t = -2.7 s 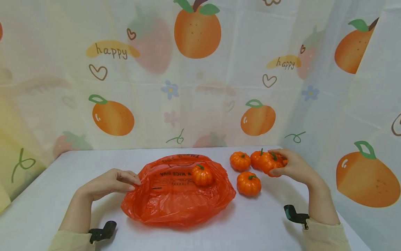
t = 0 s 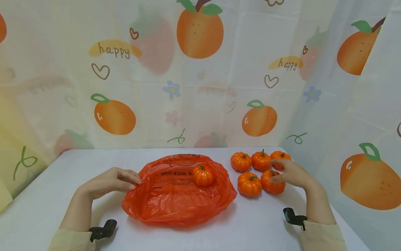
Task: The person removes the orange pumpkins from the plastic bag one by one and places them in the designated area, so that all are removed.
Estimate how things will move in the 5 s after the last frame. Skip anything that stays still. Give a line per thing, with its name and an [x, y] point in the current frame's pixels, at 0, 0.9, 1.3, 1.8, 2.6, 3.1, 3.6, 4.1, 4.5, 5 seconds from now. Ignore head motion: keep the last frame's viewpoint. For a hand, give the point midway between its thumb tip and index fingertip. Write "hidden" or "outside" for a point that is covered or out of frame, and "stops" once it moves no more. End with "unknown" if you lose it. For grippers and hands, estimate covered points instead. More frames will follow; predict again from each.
right hand: [263, 171] [219, 143] [203, 146] [191, 158] [189, 166] [191, 168] [192, 170] [195, 175] stops

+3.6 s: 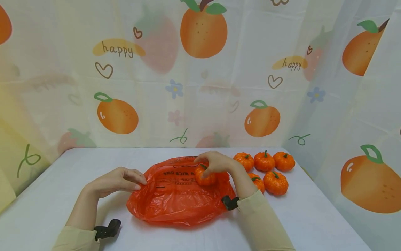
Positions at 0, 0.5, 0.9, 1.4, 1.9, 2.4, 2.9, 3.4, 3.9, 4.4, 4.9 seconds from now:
small orange pumpkin: [205, 175] [204, 176] [204, 177] [203, 176] [202, 171] [202, 165] [207, 160] [218, 158] [233, 158] [248, 160] [264, 162]
right hand: [194, 170] [197, 175] [197, 176] [197, 174] [196, 170] [195, 165] [198, 160] [208, 158] [223, 158] [238, 159] [252, 160]

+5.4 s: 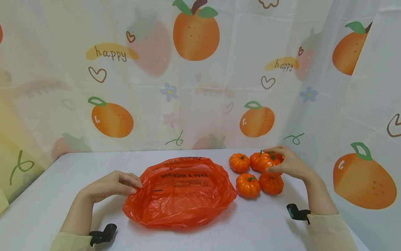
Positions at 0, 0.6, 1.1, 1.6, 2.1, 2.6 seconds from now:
small orange pumpkin: [271, 163] [286, 164] [292, 168] [292, 175] [292, 179] [292, 179]
right hand: [260, 160] [274, 158] [280, 163] [280, 169] [280, 174] [280, 173]

